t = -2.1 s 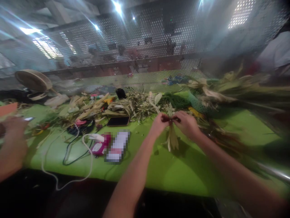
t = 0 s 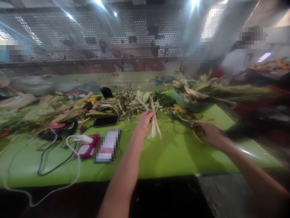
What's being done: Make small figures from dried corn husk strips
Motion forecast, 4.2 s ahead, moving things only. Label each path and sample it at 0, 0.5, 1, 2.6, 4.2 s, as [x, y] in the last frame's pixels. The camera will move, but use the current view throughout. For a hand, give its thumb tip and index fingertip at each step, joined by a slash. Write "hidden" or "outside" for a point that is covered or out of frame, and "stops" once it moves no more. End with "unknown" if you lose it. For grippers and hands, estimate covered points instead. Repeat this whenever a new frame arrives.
tied bunch of corn husk strips: [154, 118] [154, 117] [154, 116] hidden [161, 104]
yellow-handled scissors: hidden hidden [176, 131] [202, 124] [202, 124]

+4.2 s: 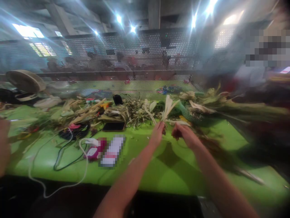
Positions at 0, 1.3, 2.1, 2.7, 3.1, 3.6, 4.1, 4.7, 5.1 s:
tied bunch of corn husk strips: [165, 117] [170, 122] [169, 126] [174, 128] [173, 127] [170, 130] [168, 125] [172, 126] [169, 128]
right hand: [175, 123]/[174, 133] [177, 125]/[177, 123] [173, 129]/[172, 129] [181, 122]/[183, 124] [175, 125]/[179, 128] [172, 129]/[172, 130] [175, 125]/[175, 126] [175, 127]/[172, 125] [172, 129]/[168, 127]

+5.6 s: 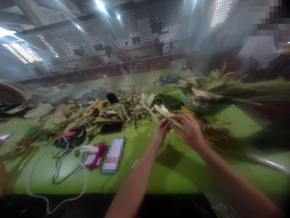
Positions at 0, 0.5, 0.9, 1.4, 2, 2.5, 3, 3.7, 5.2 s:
left hand: [172, 122]/[171, 125] [170, 124]/[172, 125] [169, 121]/[168, 125] [167, 119]/[169, 122] [164, 116]/[165, 121] [168, 120]/[168, 123] [174, 122]/[174, 122] [166, 121]/[166, 124] [167, 121]/[168, 126]
right hand: [173, 124]/[171, 118] [171, 127]/[166, 124] [174, 125]/[170, 121] [172, 126]/[166, 125] [170, 131]/[164, 131] [173, 127]/[169, 126] [178, 119]/[180, 121] [176, 124]/[170, 125] [176, 118]/[174, 119]

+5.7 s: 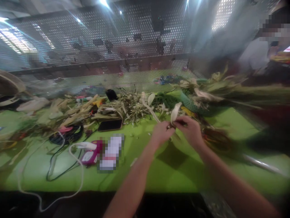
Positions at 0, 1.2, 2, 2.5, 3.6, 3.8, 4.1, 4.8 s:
tied bunch of corn husk strips: [173, 120] [171, 123] [170, 127] [169, 127] [169, 127] [168, 126] [166, 125] [163, 118]
left hand: [173, 128]/[173, 131] [174, 129]/[172, 132] [173, 134]/[170, 137] [172, 135]/[169, 137] [174, 135]/[171, 136] [174, 135]/[173, 136] [173, 133]/[175, 133] [163, 116]/[167, 120]
right hand: [174, 123]/[174, 123] [177, 124]/[175, 123] [173, 130]/[174, 131] [172, 130]/[172, 131] [174, 131]/[169, 132] [174, 131]/[169, 131] [174, 129]/[168, 128] [165, 130]/[166, 130]

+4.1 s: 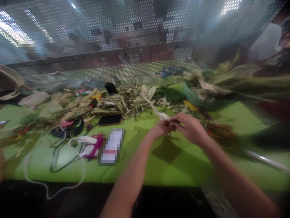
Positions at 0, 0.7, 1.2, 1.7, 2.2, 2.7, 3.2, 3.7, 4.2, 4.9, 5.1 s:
tied bunch of corn husk strips: [167, 119] [164, 112] [157, 112] [169, 117] [172, 119] [175, 123] [175, 120] [181, 125] [177, 119] [175, 119] [178, 121]
left hand: [175, 128]/[176, 128] [164, 110]/[168, 115] [155, 108]/[159, 111] [174, 115]/[174, 120] [178, 124]/[177, 126] [178, 130]/[177, 131] [181, 127]/[181, 126] [186, 132]/[185, 137] [178, 120]/[183, 126] unknown
right hand: [176, 124]/[169, 123] [166, 125]/[167, 125] [169, 130]/[172, 132] [177, 112]/[179, 121] [176, 116]/[177, 116] [179, 114]/[180, 113] [175, 118]/[177, 119] [180, 113]/[182, 114] [178, 115]/[180, 117] [177, 115]/[183, 123] [181, 112]/[188, 121]

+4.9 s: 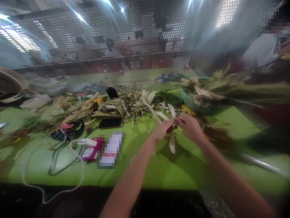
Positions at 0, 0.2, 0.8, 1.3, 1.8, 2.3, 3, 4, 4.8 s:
tied bunch of corn husk strips: [173, 122] [176, 124] [170, 116] [170, 118] [174, 119] [174, 121] [179, 123] [170, 119] [168, 119]
right hand: [175, 118]/[181, 126] [178, 116]/[185, 125] [173, 121]/[175, 122] [173, 121]/[174, 124] [175, 118]/[177, 119] [175, 119]/[175, 119] [177, 116]/[180, 119] [171, 122]/[175, 124] [173, 120]/[171, 119]

